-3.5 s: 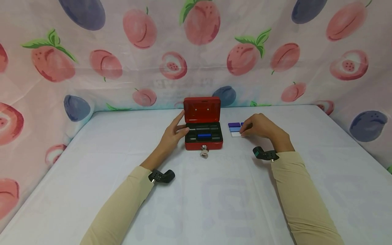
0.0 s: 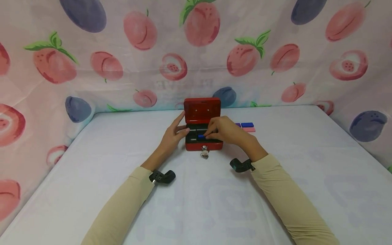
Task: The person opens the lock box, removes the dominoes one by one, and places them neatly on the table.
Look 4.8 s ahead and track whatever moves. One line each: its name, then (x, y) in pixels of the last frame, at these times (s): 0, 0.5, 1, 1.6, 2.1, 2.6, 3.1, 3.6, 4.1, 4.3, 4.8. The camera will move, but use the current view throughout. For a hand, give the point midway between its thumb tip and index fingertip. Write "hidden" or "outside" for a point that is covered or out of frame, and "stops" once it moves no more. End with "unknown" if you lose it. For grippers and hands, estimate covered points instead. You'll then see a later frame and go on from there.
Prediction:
blue domino: (203, 137) (203, 137) (203, 137) (203, 137) (203, 138) (202, 137) (205, 131) (206, 133) (206, 132) (208, 130) (223, 125)
right hand: (206, 138) (206, 138) (206, 138) (206, 138) (206, 138) (204, 137) (206, 131) (207, 132) (208, 132) (210, 129) (225, 125)

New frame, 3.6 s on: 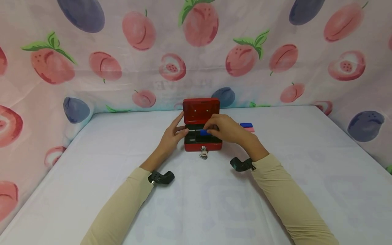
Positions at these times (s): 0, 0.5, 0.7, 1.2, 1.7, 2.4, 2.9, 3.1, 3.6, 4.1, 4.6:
blue domino: (205, 133) (205, 132) (207, 130) (222, 125) (236, 126) (248, 130) (251, 135) stops
right hand: (206, 132) (207, 132) (209, 129) (224, 125) (239, 125) (251, 130) (253, 133) stops

